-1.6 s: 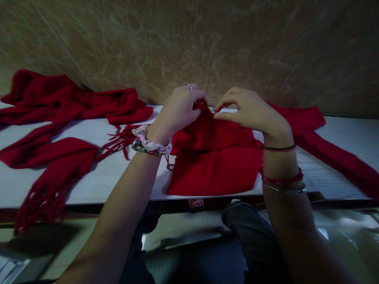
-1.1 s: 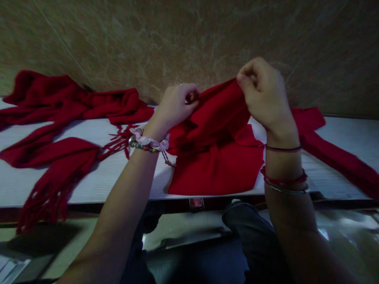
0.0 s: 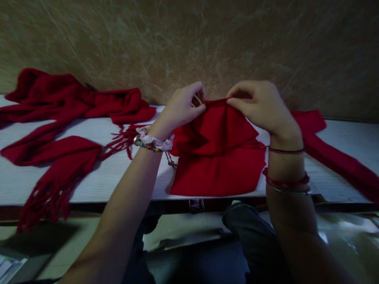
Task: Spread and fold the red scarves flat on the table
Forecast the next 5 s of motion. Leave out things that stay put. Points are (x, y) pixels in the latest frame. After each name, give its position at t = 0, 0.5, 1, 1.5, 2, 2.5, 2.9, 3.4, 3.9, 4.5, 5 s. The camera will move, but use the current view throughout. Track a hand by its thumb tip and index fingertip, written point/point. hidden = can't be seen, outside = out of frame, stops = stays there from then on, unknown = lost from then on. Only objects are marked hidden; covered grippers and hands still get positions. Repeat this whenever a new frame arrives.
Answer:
red fringed scarf: (217, 147) (217, 147) (217, 147) (218, 148) (215, 147) (218, 151) (215, 147) (209, 152) (198, 145) (210, 130) (214, 138)
left hand: (206, 105)/(207, 103) (207, 111)/(209, 113) (207, 108)/(208, 105) (207, 117)/(210, 116) (199, 104)/(207, 102) (210, 119)/(218, 116) (202, 100)/(203, 99) (197, 90)/(193, 92) (153, 80)/(151, 80) (160, 81)/(161, 80) (205, 101)/(207, 97)
right hand: (226, 102)/(222, 104) (228, 92)/(222, 94) (236, 92)/(233, 95) (238, 96)/(237, 101) (219, 100)/(219, 103) (228, 104)/(226, 107) (226, 111)/(226, 110) (216, 121)/(211, 120) (224, 146)/(228, 139) (257, 119)/(259, 118) (215, 111)/(207, 106)

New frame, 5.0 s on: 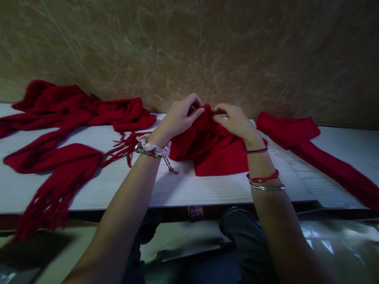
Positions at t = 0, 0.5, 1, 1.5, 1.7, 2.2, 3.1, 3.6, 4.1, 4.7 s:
red fringed scarf: (212, 145) (215, 144) (221, 150) (223, 149) (224, 151) (224, 152) (215, 147) (219, 140) (223, 145) (218, 148)
left hand: (203, 111)/(204, 108) (199, 129)/(202, 117) (208, 146)/(211, 145) (215, 135)/(212, 134) (217, 147)/(215, 141) (219, 147)/(216, 141) (202, 124)/(200, 124) (186, 126)/(190, 128) (211, 136)/(213, 131) (208, 124)/(208, 124)
right hand: (212, 120)/(205, 115) (231, 106)/(229, 108) (235, 117)/(234, 114) (239, 114)/(241, 109) (239, 119)/(238, 114) (241, 128)/(237, 123) (222, 130)/(219, 122) (238, 101)/(237, 102) (234, 104)/(235, 106) (217, 128)/(213, 125)

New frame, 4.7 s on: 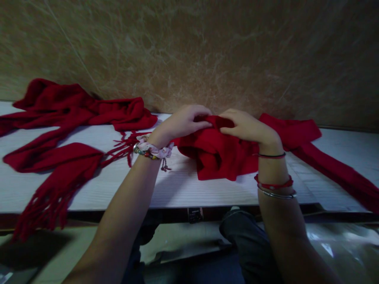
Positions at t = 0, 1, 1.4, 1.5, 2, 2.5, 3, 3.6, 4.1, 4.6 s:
red fringed scarf: (219, 150) (224, 151) (226, 146) (226, 144) (207, 151) (210, 147) (210, 153) (204, 148) (202, 150) (207, 154)
left hand: (209, 125)/(209, 125) (205, 125)/(205, 128) (213, 132)/(218, 130) (212, 132)/(218, 131) (191, 129)/(196, 129) (202, 129)/(202, 114) (198, 134)/(207, 135) (146, 145)/(157, 147) (197, 117)/(201, 100) (213, 128)/(219, 106)
right hand: (219, 129)/(215, 127) (218, 132)/(217, 131) (229, 96)/(230, 101) (232, 91)/(233, 96) (224, 112)/(225, 117) (233, 108)/(231, 111) (228, 133)/(224, 133) (262, 115)/(259, 113) (220, 109)/(216, 109) (227, 111)/(224, 114)

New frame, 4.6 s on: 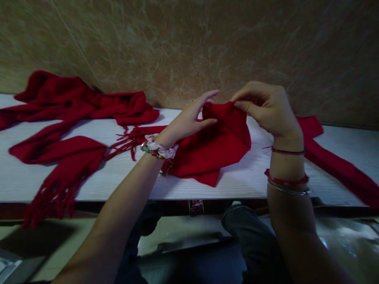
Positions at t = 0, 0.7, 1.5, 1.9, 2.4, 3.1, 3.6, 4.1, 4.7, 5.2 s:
red fringed scarf: (210, 148) (214, 141) (211, 142) (207, 149) (208, 147) (207, 149) (209, 145) (207, 149) (204, 141) (204, 147)
left hand: (216, 122)/(223, 99) (207, 121)/(210, 113) (206, 108)/(204, 112) (211, 116)/(210, 116) (206, 120)/(205, 117) (203, 123)/(205, 119) (201, 120)/(200, 117) (204, 120)/(203, 118) (189, 110)/(182, 110) (200, 116)/(200, 114)
right hand: (232, 104)/(228, 106) (247, 91)/(238, 93) (242, 103)/(239, 105) (219, 122)/(215, 117) (227, 112)/(227, 113) (223, 125)/(217, 120) (236, 108)/(233, 110) (220, 122)/(220, 123) (231, 107)/(231, 109) (212, 125)/(208, 121)

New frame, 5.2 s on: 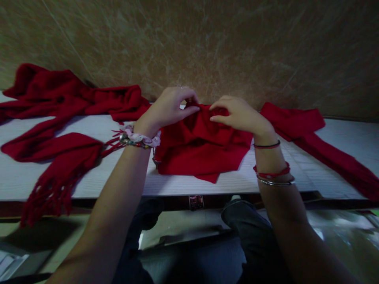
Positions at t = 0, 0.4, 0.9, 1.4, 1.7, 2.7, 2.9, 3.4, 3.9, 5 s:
red fringed scarf: (203, 142) (203, 143) (206, 138) (207, 140) (209, 141) (207, 141) (207, 144) (207, 144) (209, 147) (214, 146)
left hand: (197, 109)/(197, 108) (198, 109)/(196, 108) (198, 110)/(197, 108) (201, 103)/(203, 102) (203, 99)/(203, 99) (202, 99)/(199, 105) (204, 107)/(203, 110) (204, 108)/(204, 111) (204, 113)/(202, 119) (209, 128)/(209, 116)
right hand: (209, 119)/(206, 115) (213, 113)/(213, 112) (224, 94)/(223, 96) (226, 114)/(223, 109) (217, 106)/(215, 106) (224, 106)/(222, 106) (211, 118)/(211, 113) (211, 117)/(210, 116) (218, 119)/(217, 118) (240, 109)/(239, 109)

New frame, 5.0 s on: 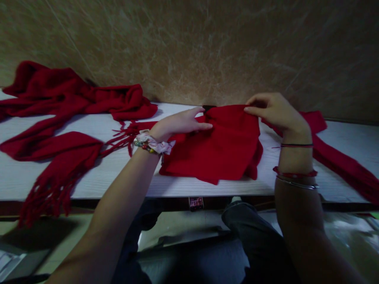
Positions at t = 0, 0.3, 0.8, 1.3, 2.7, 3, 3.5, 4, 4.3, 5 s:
red fringed scarf: (216, 147) (216, 143) (211, 144) (216, 145) (213, 140) (212, 138) (213, 138) (210, 143) stops
left hand: (211, 128)/(211, 117) (206, 116)/(204, 104) (166, 126)/(164, 120) (215, 117)/(220, 111) (205, 106)/(202, 107) (202, 90)/(202, 92) (204, 78)/(197, 89) (208, 99)/(207, 101) (206, 104)/(205, 102) (209, 100)/(208, 101)
right hand: (243, 109)/(241, 110) (239, 103)/(238, 103) (258, 101)/(258, 102) (231, 102)/(224, 103) (230, 93)/(230, 95) (234, 101)/(232, 99) (227, 92)/(224, 94) (214, 111)/(211, 109) (229, 95)/(224, 97) (220, 97)/(216, 99)

